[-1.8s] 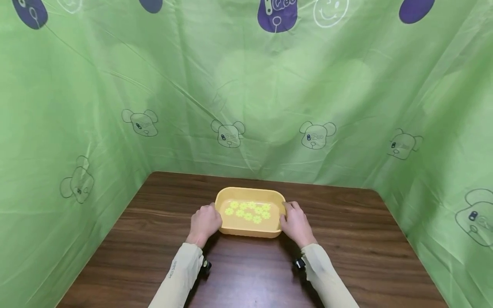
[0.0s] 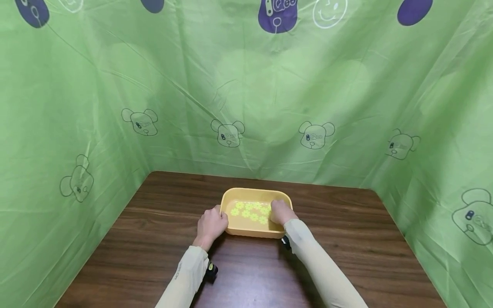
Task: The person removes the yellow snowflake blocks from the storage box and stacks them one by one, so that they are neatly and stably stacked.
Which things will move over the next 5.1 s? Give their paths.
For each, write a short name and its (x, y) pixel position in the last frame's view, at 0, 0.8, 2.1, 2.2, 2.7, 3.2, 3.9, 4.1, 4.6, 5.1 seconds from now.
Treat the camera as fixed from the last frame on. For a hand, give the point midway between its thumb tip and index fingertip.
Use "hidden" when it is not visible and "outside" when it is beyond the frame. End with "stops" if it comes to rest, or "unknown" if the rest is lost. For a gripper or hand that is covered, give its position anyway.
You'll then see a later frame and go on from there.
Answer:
right hand: (274, 216) (273, 216) (302, 216) (302, 218) (304, 221) (302, 224) (303, 224) (303, 223) (295, 201) (259, 210)

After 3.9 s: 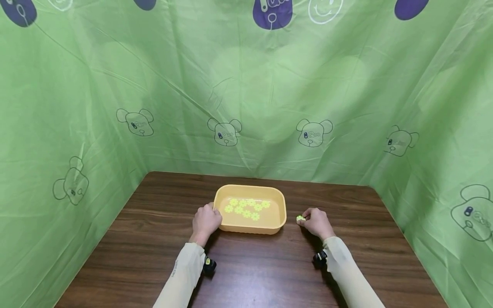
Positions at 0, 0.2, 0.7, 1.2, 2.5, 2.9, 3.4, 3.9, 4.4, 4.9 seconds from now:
yellow snowflake block: (255, 216) (255, 216) (255, 216) (255, 216) (255, 216) (259, 207) (279, 186) (298, 203) (301, 217) (301, 219)
right hand: (301, 222) (301, 222) (293, 200) (257, 209) (256, 218) (258, 208) (280, 187) (299, 202) (303, 217) (303, 219)

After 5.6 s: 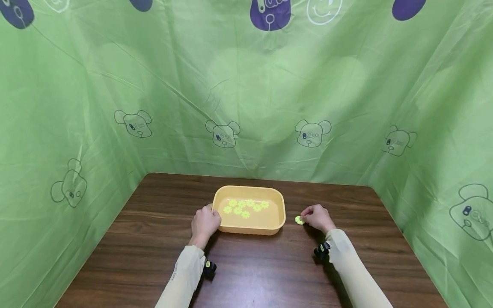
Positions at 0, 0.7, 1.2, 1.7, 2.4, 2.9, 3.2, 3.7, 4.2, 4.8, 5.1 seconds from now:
yellow snowflake block: (246, 215) (246, 215) (246, 215) (246, 215) (246, 215) (245, 215) (247, 214) (253, 208) (279, 187) (297, 196) (300, 210)
right hand: (301, 220) (291, 205) (275, 189) (248, 203) (243, 217) (244, 217) (245, 217) (252, 209) (280, 187) (299, 195) (302, 209)

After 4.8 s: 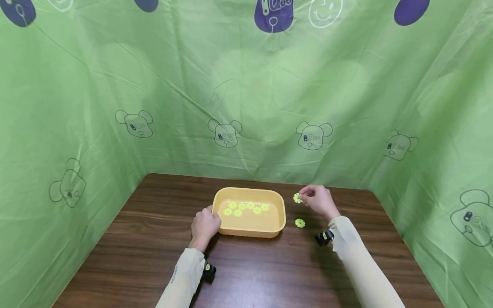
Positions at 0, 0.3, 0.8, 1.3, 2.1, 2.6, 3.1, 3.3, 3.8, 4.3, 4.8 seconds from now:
yellow snowflake block: (297, 198) (300, 212) (300, 221) stops
right hand: (300, 197) (302, 211) (302, 221) (302, 222) (302, 223) (302, 222) (299, 212) (295, 208) (275, 192) (255, 203) (255, 212)

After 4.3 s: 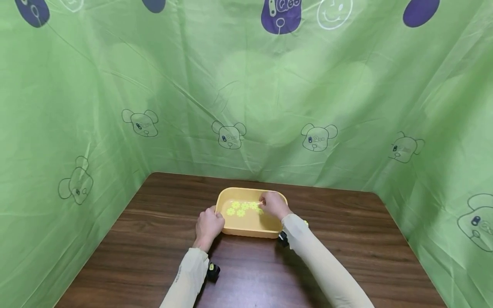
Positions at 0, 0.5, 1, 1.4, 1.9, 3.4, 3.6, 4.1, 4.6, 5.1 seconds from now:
yellow snowflake block: (260, 210) (260, 211) (261, 212) (261, 212) (260, 218) (308, 213) (309, 218) (304, 221) stops
right hand: (259, 204) (259, 214) (260, 216) (259, 216) (262, 217) (310, 212) (311, 217) (307, 222) stops

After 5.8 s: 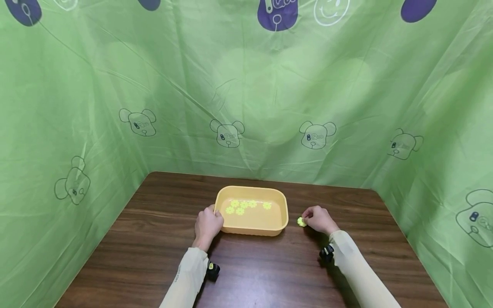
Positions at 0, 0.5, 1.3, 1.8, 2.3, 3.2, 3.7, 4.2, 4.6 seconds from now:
yellow snowflake block: (267, 205) (267, 205) (265, 205) (262, 208) (261, 212) (260, 218) (265, 205) (292, 192) (300, 199)
right hand: (304, 222) (294, 200) (262, 204) (261, 212) (266, 214) (261, 221) (265, 208) (293, 193) (302, 199)

